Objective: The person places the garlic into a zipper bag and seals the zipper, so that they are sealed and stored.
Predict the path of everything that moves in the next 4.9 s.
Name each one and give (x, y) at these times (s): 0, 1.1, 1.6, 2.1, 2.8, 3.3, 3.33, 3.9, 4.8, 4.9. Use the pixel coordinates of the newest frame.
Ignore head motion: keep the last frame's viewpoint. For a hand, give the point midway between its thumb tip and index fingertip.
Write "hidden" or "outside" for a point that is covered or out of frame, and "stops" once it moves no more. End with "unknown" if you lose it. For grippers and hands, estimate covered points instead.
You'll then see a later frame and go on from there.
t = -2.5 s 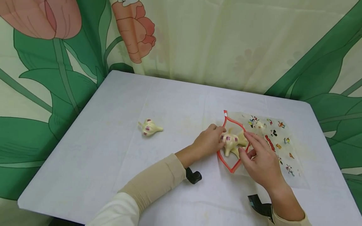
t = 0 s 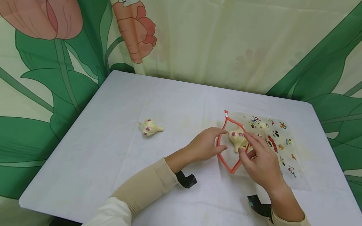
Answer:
garlic bulb with purple marks: (150, 128) (150, 128) (152, 127) (152, 127) (181, 133) (212, 144) (215, 144) (233, 146) (238, 145) (238, 145)
left hand: (229, 140) (159, 122) (154, 126) (153, 126) (181, 133) (213, 145) (215, 145) (234, 147) (240, 146) (240, 146)

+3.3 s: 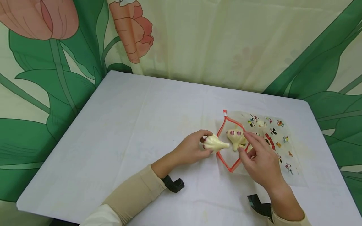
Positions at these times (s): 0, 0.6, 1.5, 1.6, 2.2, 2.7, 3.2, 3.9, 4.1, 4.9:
garlic bulb with purple marks: (213, 143) (231, 145) (236, 144) (237, 144) (237, 143) (238, 142) (235, 144) stops
left hand: (214, 144) (232, 146) (239, 145) (239, 145) (239, 144) (237, 143) (229, 137) (220, 118) (222, 113) (220, 113)
right hand: (243, 142) (242, 143) (240, 143) (241, 143) (240, 143) (240, 142) (240, 143) (237, 144) stops

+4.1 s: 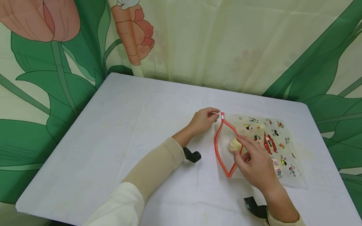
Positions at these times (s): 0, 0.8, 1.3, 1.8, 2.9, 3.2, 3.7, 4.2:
garlic bulb with purple marks: (235, 146) (235, 146) (232, 140) (228, 134) hidden hidden hidden hidden
clear cartoon-print bag with red zipper: (261, 147) (262, 147) (252, 136) (242, 130) stops
left hand: (222, 115) (220, 115) (215, 109) (204, 109) (206, 124) stops
right hand: (237, 146) (236, 146) (238, 144) (242, 142) (212, 128) (210, 127) (211, 125) (211, 124)

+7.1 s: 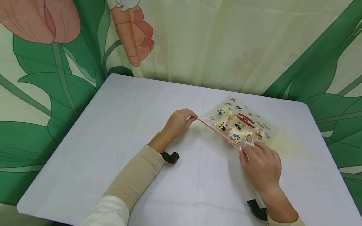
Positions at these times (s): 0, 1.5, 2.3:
right hand: (246, 149) (251, 155) (258, 159)

